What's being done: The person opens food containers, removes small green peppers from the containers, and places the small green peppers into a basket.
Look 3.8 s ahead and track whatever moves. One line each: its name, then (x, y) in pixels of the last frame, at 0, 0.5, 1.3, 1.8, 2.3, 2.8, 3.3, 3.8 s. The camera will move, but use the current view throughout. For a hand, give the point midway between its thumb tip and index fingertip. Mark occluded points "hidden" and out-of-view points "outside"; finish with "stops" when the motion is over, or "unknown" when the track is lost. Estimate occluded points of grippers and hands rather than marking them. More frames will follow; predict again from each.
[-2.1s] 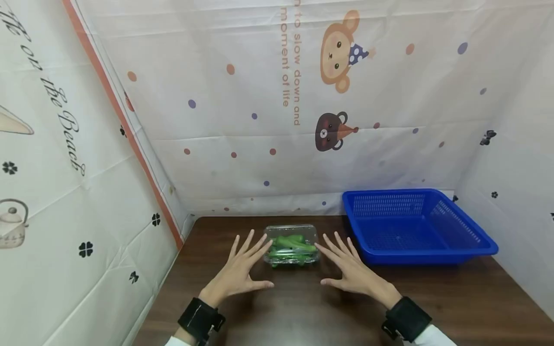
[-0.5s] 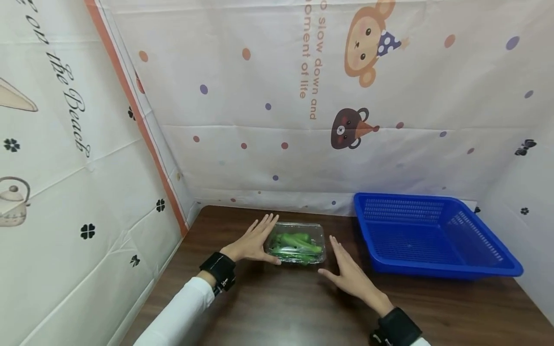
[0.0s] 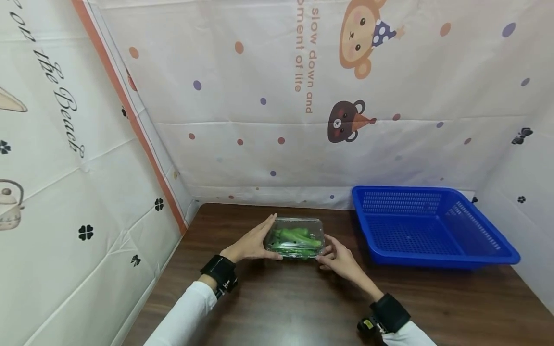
left hand: (281, 237) (281, 240) (284, 242) (284, 244) (284, 244) (284, 245) (277, 252) (273, 256)

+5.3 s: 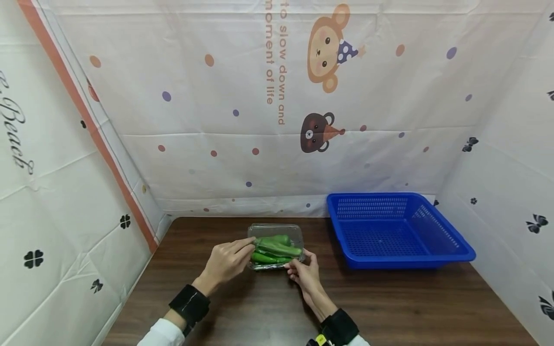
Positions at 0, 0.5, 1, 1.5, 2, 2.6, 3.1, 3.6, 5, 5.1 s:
right hand: (299, 259) (298, 258) (299, 259) (299, 258) (297, 259) (302, 259) (304, 259) (304, 254) (304, 221) (305, 223)

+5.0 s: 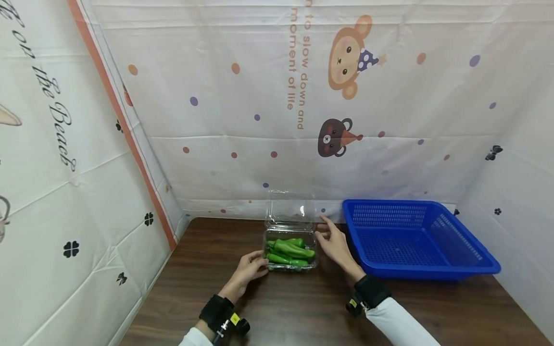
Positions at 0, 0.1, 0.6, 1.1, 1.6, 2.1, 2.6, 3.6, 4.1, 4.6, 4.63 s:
right hand: (320, 225) (321, 227) (321, 232) (322, 244) (322, 253) (319, 257) (317, 256) (320, 219) (328, 204) (333, 192) (334, 192)

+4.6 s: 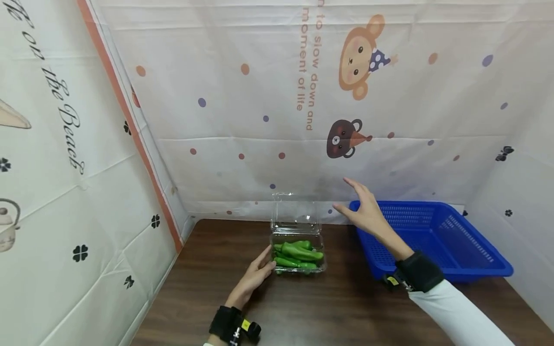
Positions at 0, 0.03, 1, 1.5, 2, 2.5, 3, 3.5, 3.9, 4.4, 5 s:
small green pepper: (302, 253) (302, 253) (302, 253) (302, 253) (302, 253) (302, 253) (295, 251) (294, 250) (295, 250) (295, 248) (296, 235)
right hand: (344, 193) (344, 193) (329, 192) (316, 200) (301, 223) (293, 244) (293, 252) (295, 252) (295, 253) (294, 251) (295, 238)

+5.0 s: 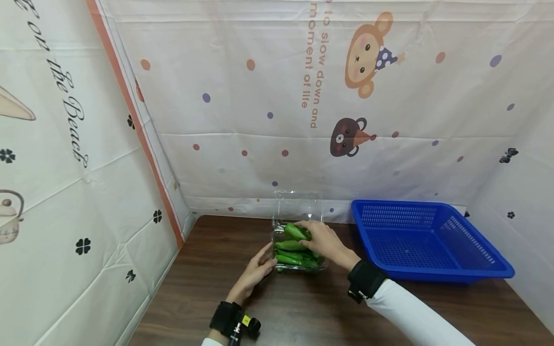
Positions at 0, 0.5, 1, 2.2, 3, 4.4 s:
small green pepper: (299, 234) (300, 227) (302, 215) (323, 189) (332, 184) (362, 179)
right hand: (298, 236) (298, 229) (301, 216) (324, 188) (333, 183) (364, 177)

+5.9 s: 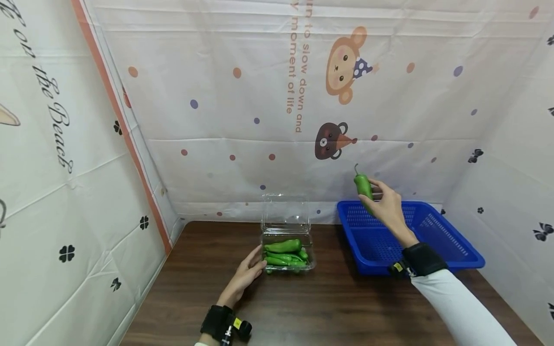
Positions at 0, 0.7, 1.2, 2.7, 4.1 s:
small green pepper: (365, 191) (371, 199) (373, 202) (369, 225) (368, 239)
right hand: (369, 188) (375, 196) (376, 199) (374, 222) (372, 236)

